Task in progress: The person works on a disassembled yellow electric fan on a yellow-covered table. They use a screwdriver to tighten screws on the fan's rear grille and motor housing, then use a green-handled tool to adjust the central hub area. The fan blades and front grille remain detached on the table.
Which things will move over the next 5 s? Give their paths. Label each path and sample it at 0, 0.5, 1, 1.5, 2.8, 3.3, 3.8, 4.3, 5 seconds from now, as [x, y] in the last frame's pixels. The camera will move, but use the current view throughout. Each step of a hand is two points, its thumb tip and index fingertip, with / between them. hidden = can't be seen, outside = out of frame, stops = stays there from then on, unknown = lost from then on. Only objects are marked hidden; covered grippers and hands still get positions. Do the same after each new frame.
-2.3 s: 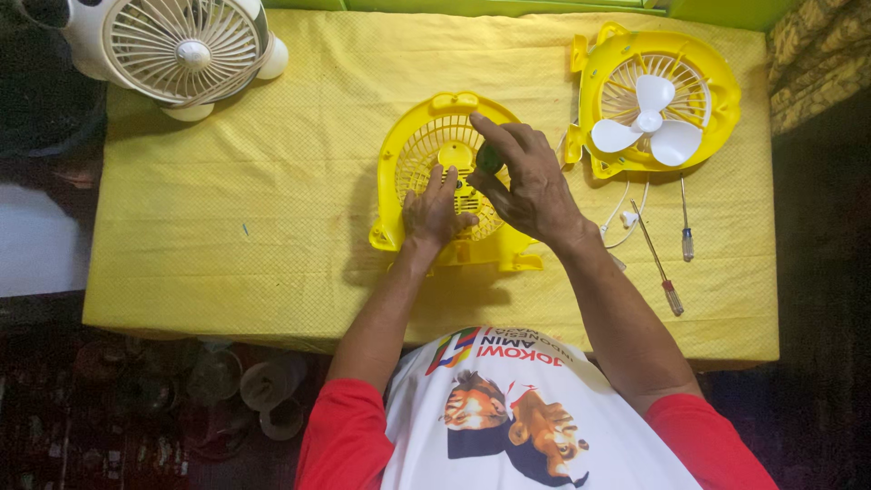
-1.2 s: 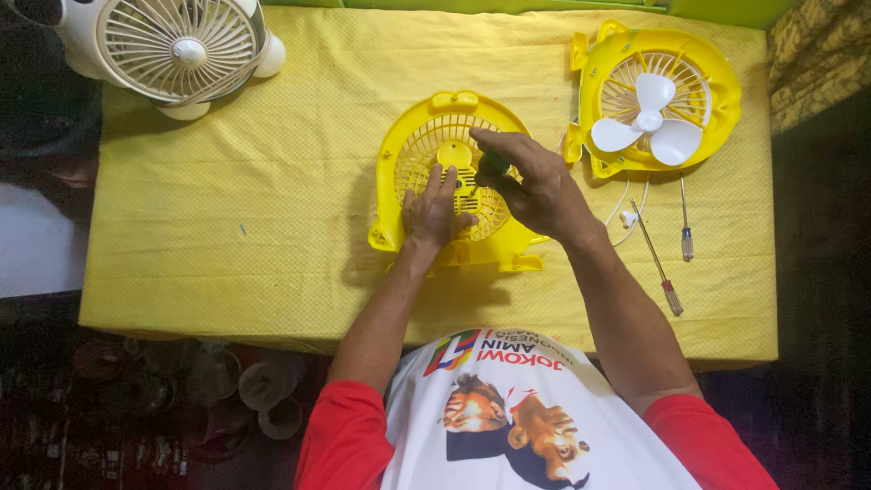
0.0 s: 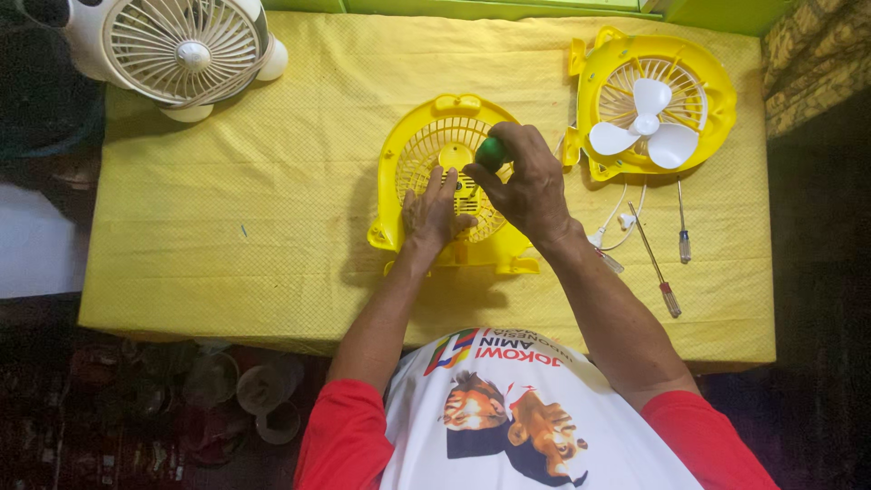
green-handled screwdriver: [489, 157] [491, 169] [491, 159] [488, 166] [554, 163] [564, 162] [561, 160] [541, 160] [502, 162]
left hand: [475, 224]/[451, 169] [475, 223]/[452, 168] [474, 223]/[451, 168] [475, 223]/[452, 167] [474, 214]/[449, 138] [476, 214]/[453, 136] [477, 218]/[448, 137] [445, 185]/[449, 164] [433, 203]/[423, 159]
right hand: [471, 169]/[487, 132] [483, 183]/[478, 139] [476, 173]/[483, 127] [484, 176]/[483, 137] [537, 170]/[566, 138] [548, 170]/[575, 137] [543, 168]/[572, 133] [523, 173]/[552, 129] [489, 175]/[508, 131]

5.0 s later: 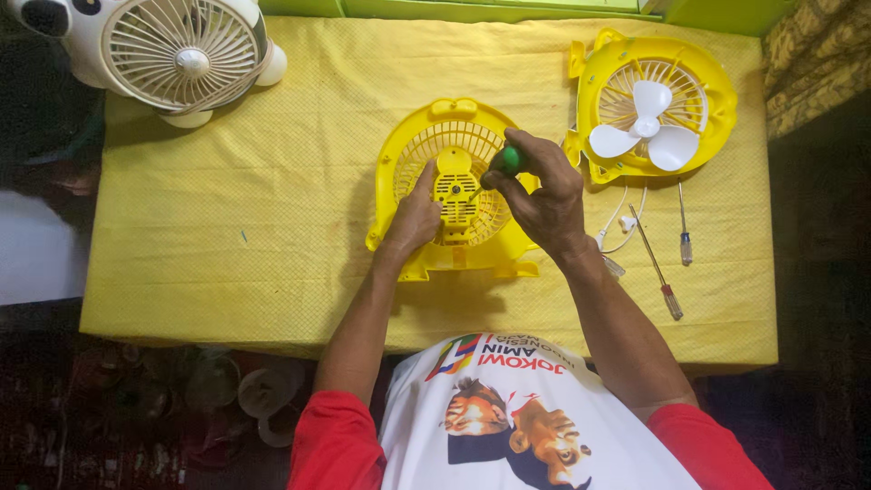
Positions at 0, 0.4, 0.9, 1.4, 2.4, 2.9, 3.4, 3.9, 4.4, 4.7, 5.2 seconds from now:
green-handled screwdriver: [502, 165] [487, 165] [482, 169] [500, 170] [516, 168] [508, 160] [519, 171] [516, 166] stops
left hand: [437, 204]/[427, 161] [471, 198]/[472, 172] [481, 194]/[484, 169] [474, 198]/[493, 178] [471, 227]/[445, 166] [476, 225]/[452, 162] stops
right hand: [490, 178]/[508, 134] [486, 181]/[494, 129] [490, 180]/[485, 140] [499, 176]/[505, 144] [507, 186]/[506, 142] [486, 165]/[502, 130] [512, 183]/[512, 144] [500, 185]/[509, 130] [506, 172]/[521, 137] [496, 177]/[503, 132] [506, 180]/[513, 139]

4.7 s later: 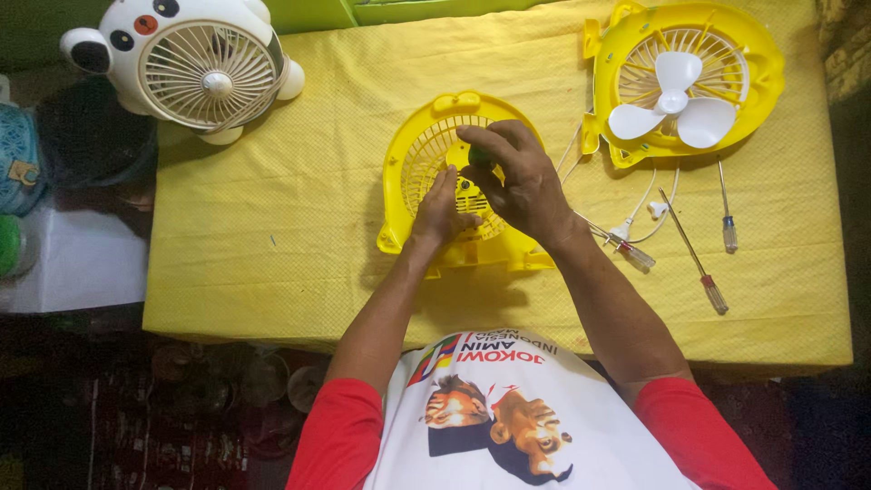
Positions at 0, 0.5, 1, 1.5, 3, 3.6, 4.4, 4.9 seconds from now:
green-handled screwdriver: [480, 159] [482, 159] [492, 157] [489, 158] [482, 154] [465, 151] [442, 168] [443, 164]
left hand: [480, 223]/[452, 162] [478, 223]/[453, 165] [479, 222]/[449, 165] [482, 223]/[452, 163] [477, 220]/[448, 165] [456, 189]/[461, 174] [448, 203]/[455, 179] [465, 220]/[443, 182]
right hand: [469, 171]/[466, 126] [479, 174]/[476, 132] [478, 179]/[475, 125] [479, 172]/[480, 134] [471, 169]/[484, 130] [459, 166]/[466, 123] [444, 183]/[424, 136] [449, 180]/[426, 135]

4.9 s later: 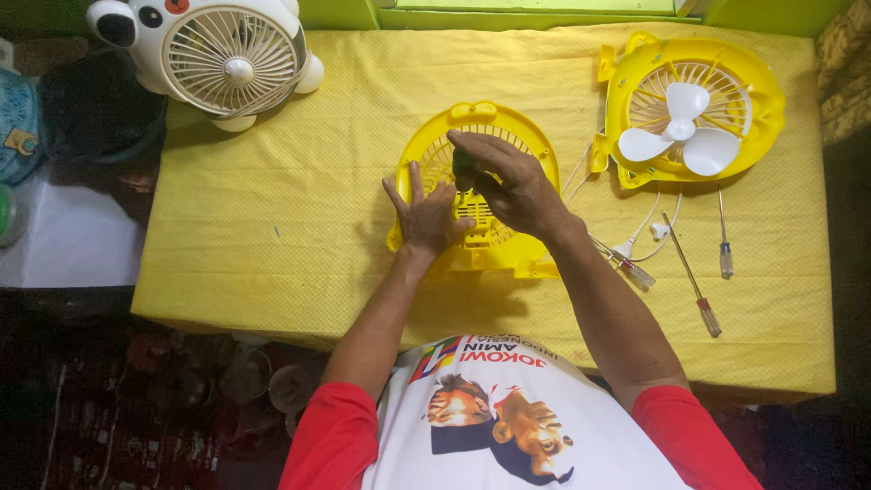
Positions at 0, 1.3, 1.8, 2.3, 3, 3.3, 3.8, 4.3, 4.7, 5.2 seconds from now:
right hand: [467, 181]/[451, 136] [463, 186]/[451, 140] [444, 175]/[456, 138] [466, 180]/[456, 147] [462, 189]/[448, 147] [440, 177]/[455, 140] [469, 182]/[453, 134] [447, 180]/[445, 137] stops

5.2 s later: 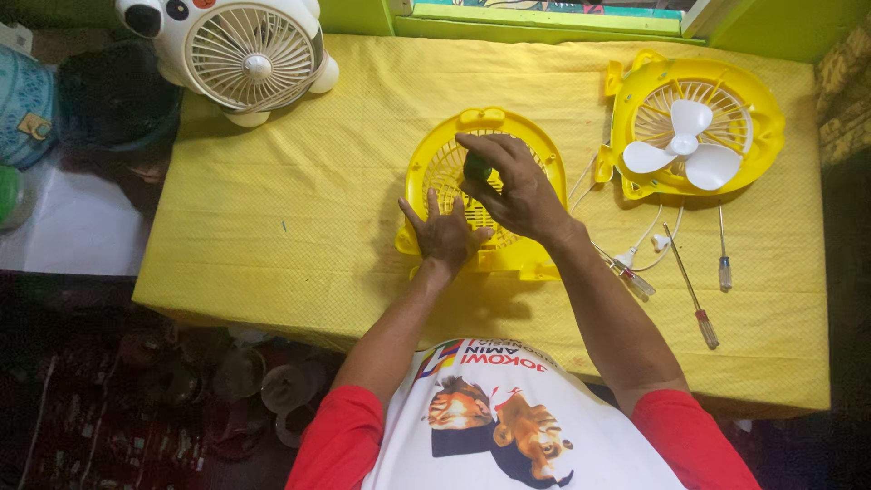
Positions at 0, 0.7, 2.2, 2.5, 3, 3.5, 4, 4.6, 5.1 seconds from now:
right hand: [466, 185]/[465, 137] [457, 183]/[467, 138] [457, 190]/[462, 153] [457, 182]/[461, 142] [470, 189]/[465, 152] [471, 189]/[466, 140] [458, 184]/[463, 148] [470, 192]/[458, 148] [447, 186]/[456, 147]

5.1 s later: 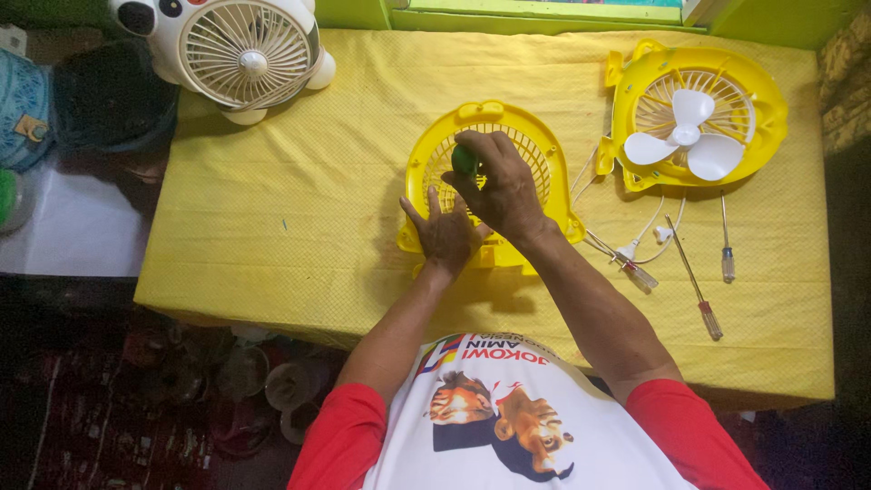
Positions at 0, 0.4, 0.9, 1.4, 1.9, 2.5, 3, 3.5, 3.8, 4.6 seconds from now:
green-handled screwdriver: [464, 162] [473, 172] [473, 164] [478, 173] [473, 162] [476, 170] [472, 160] [514, 150] [545, 150] [559, 150]
left hand: [495, 227]/[457, 193] [492, 227]/[454, 195] [494, 227]/[456, 192] [493, 228]/[455, 196] [494, 226]/[456, 191] [493, 228]/[455, 194] [496, 225]/[456, 192] [490, 231]/[454, 197] [490, 243]/[468, 169] [501, 226]/[468, 151]
right hand: [447, 179]/[456, 138] [475, 191]/[463, 138] [461, 180]/[474, 141] [475, 191]/[465, 142] [456, 176]/[475, 141] [473, 186]/[462, 145] [456, 175]/[472, 138] [498, 162]/[523, 120] [527, 158]/[553, 122] [539, 162]/[569, 124]

